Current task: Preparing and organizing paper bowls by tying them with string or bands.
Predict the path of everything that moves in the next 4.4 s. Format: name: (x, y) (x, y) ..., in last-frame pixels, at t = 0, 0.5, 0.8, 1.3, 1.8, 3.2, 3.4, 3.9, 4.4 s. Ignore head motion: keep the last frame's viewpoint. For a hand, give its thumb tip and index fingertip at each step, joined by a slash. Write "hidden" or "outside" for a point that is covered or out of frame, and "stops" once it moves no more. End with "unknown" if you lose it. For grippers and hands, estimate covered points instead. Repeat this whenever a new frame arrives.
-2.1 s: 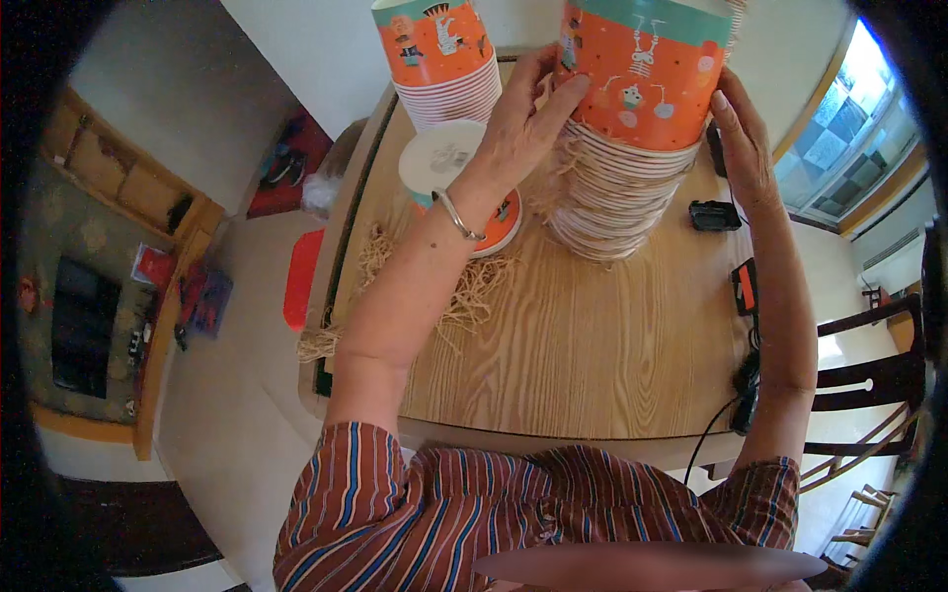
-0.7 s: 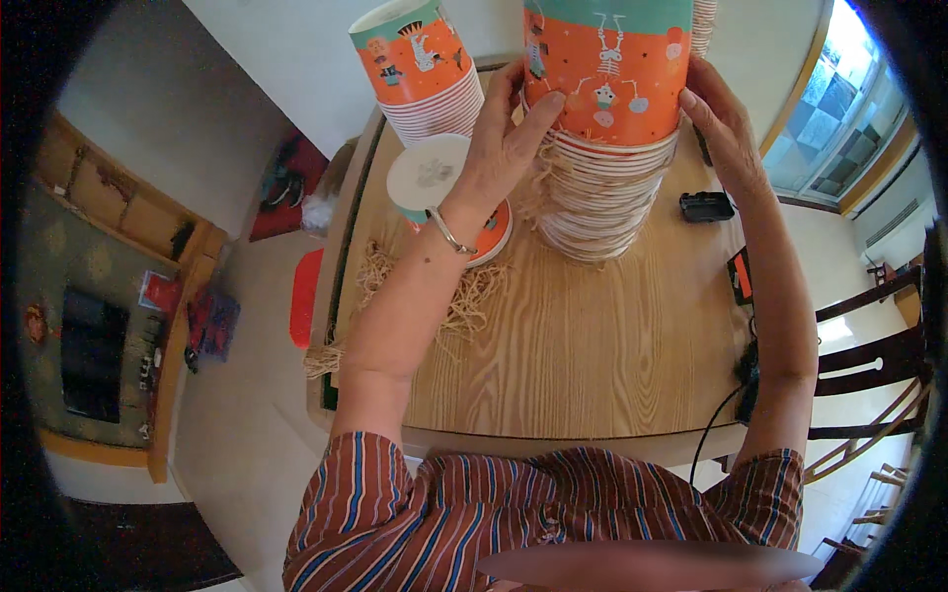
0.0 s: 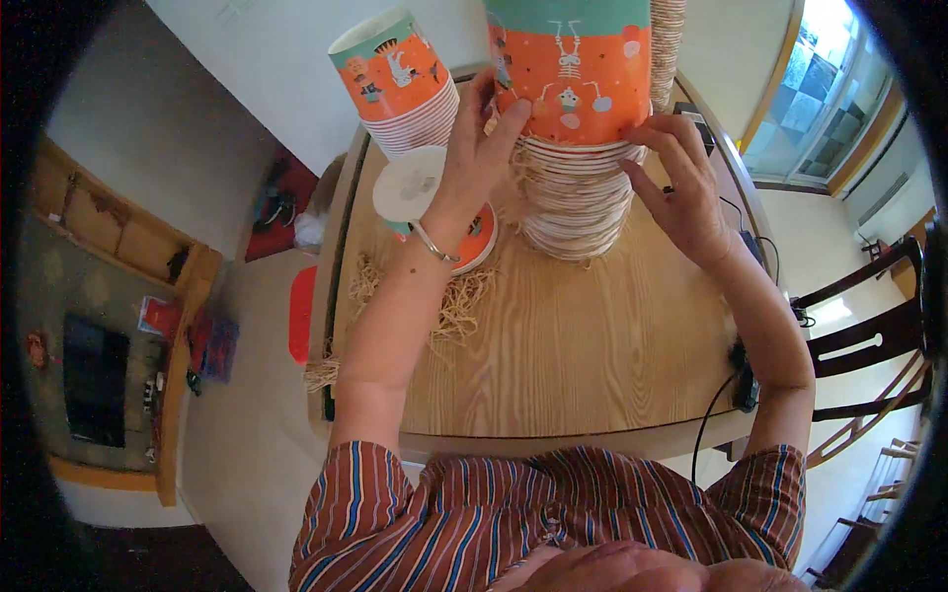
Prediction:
left hand: (530, 107)/(507, 71) (529, 104)/(507, 69) (508, 129)/(481, 100) (549, 159)/(550, 129) (525, 157)/(524, 136) (526, 142)/(513, 129) (528, 142)/(514, 129) (524, 140)/(519, 128) (521, 134)/(516, 123)
right hand: (632, 165)/(634, 136) (630, 151)/(628, 137) (631, 169)/(633, 153) (606, 176)/(608, 163) (583, 179)/(573, 165) (573, 175)/(573, 161) (575, 173)/(577, 169) (629, 176)/(631, 162) (657, 171)/(650, 158)

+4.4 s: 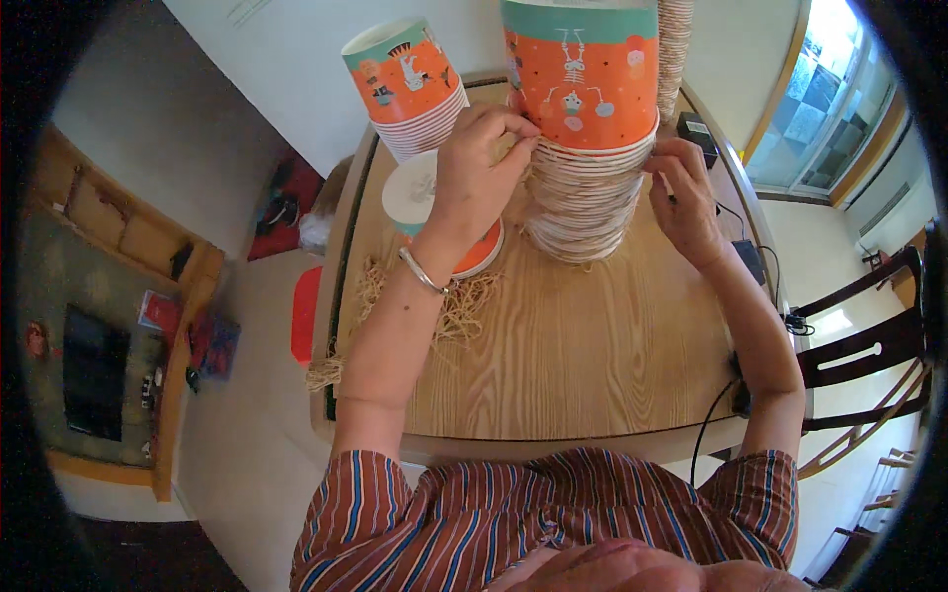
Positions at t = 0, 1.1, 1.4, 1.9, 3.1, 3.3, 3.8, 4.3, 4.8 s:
orange and teal paper bowl: (424, 207) (424, 207) (424, 207) (439, 216) (431, 215) (419, 214) (380, 192) (260, 217) (353, 298)
short stack of orange paper bowls: (481, 262) (481, 262) (481, 262) (481, 262) (466, 254) (460, 252) (440, 238) (439, 200) (460, 201)
left hand: (529, 143)/(525, 132) (535, 154)/(520, 153) (510, 146)/(511, 142) (403, 178)/(389, 167) (413, 195)/(382, 156) (395, 190)/(372, 153) (357, 166)/(332, 124) (183, 238)/(203, 209) (259, 326)/(283, 281)
right hand: (659, 180)/(653, 168) (597, 258)/(579, 235) (573, 273)/(555, 250) (536, 330)/(516, 316) (495, 230)/(486, 237) (489, 230)/(481, 238) (480, 227)/(474, 233) (495, 218)/(489, 224) (500, 244)/(495, 239)

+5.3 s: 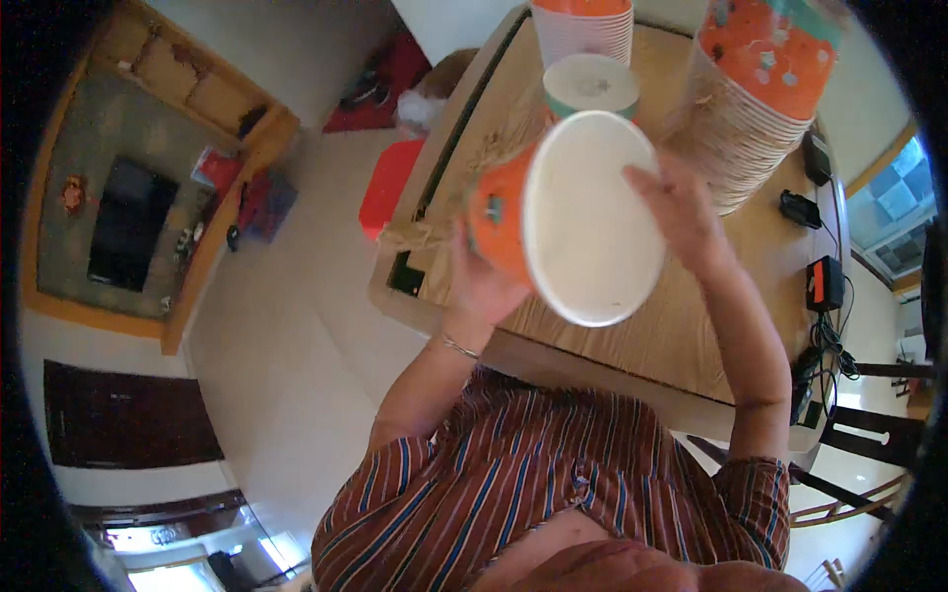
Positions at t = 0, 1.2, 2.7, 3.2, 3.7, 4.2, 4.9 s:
orange and teal paper bowl: (575, 218) (659, 315) (649, 317) stops
piece of tan paper string: hidden hidden (601, 183) (680, 133) (680, 123) (663, 179) (647, 181)
left hand: (446, 217)/(502, 179) (531, 254)/(540, 239) (582, 164)/(581, 155) (667, 152)/(679, 118) (611, 121)/(613, 110) (663, 167)/(627, 209) (643, 169)/(629, 193)
right hand: (627, 174)/(618, 162) (657, 220)/(648, 212) (632, 184)/(622, 193) (681, 144)/(661, 147) (690, 142)/(676, 138) (660, 193)/(652, 192) (651, 194)/(661, 185)

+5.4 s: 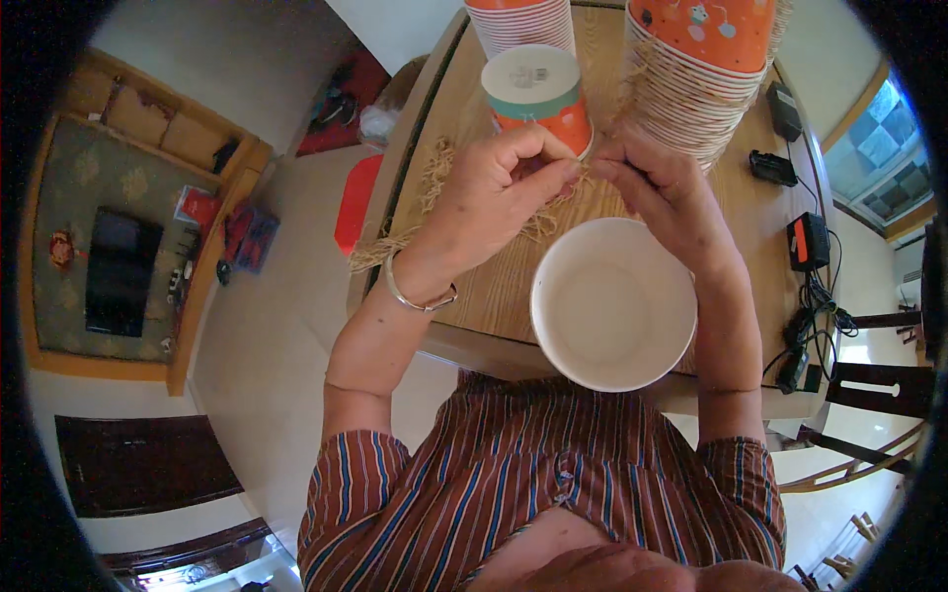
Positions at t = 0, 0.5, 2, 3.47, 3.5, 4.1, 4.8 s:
piece of tan paper string: (584, 167) (590, 183) (556, 277) (629, 321) (627, 321) (597, 331) (597, 331)
left hand: (572, 170)/(572, 174) (574, 188)/(575, 190) (532, 263)/(539, 258) (618, 427)/(649, 400) (611, 432)/(638, 405) (571, 265)/(562, 269) (555, 269)/(556, 261)
right hand: (604, 175)/(603, 173) (612, 193)/(607, 180) (578, 296)/(580, 299) (613, 247)/(618, 254) (610, 247)/(615, 253) (597, 281)/(596, 277) (590, 284)/(588, 272)

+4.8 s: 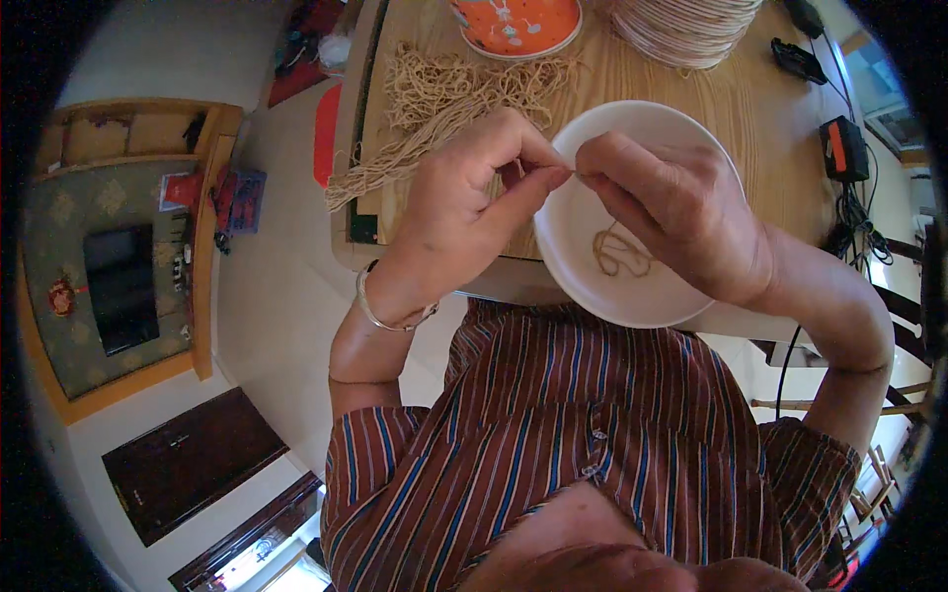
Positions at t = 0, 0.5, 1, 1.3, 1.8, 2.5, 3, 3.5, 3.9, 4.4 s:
orange and teal paper bowl: (637, 216) (637, 216) (634, 213) (634, 213) (635, 213) (635, 211) (634, 207) (650, 181) (666, 180) (661, 215)
piece of tan paper string: (618, 252) (617, 251) (611, 251) (610, 251) (611, 251) (602, 252) (597, 267) (593, 164) (590, 196) (616, 243)
left hand: (554, 174)/(554, 163) (513, 177)/(513, 166) (525, 210)/(527, 179) (524, 211)/(526, 180) (521, 206)/(521, 182) (483, 178)/(484, 170) (541, 154)/(550, 140) (592, 156)/(598, 140) (594, 154)/(610, 131) (567, 242)/(588, 227)
right hand: (603, 190)/(599, 174) (584, 200)/(581, 201) (576, 202)/(577, 204) (573, 203)/(573, 205) (569, 204)/(573, 205) (564, 210)/(564, 208) (570, 215)/(568, 215) (600, 233)/(577, 189) (604, 201)/(622, 200) (584, 190)/(590, 224)

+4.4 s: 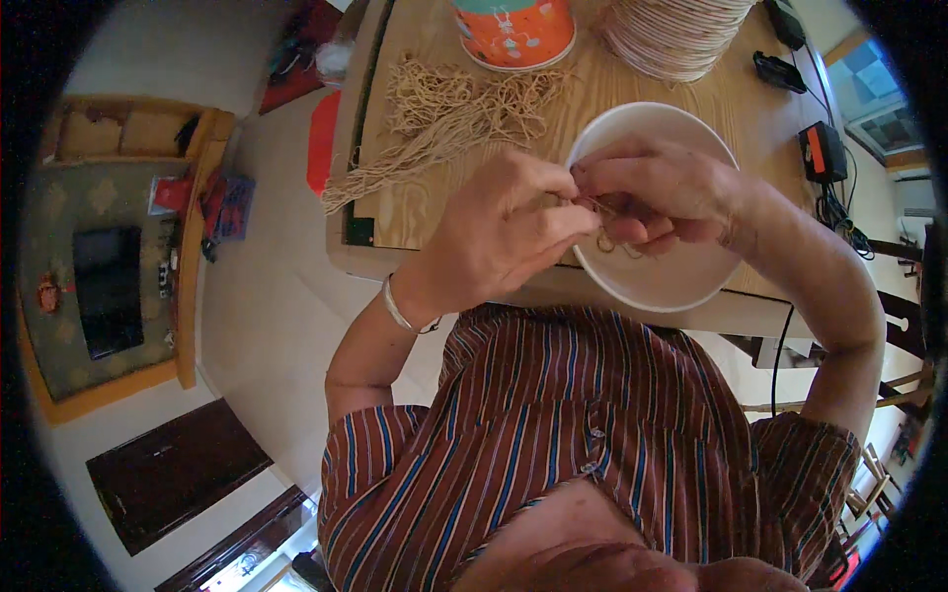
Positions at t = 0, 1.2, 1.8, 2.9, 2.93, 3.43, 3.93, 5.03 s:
left hand: (566, 237)/(587, 220) (551, 220)/(555, 207) (541, 192)/(542, 180) (550, 185)/(561, 183) (550, 184)/(561, 183) (557, 191)/(558, 166) (556, 191)/(556, 176) (549, 177)/(558, 171)
right hand: (582, 189)/(587, 220) (575, 189)/(581, 213) (578, 195)/(579, 193) (590, 212)/(569, 189) (588, 208)/(571, 186) (577, 182)/(582, 177) (578, 188)/(582, 183) (584, 189)/(585, 175)

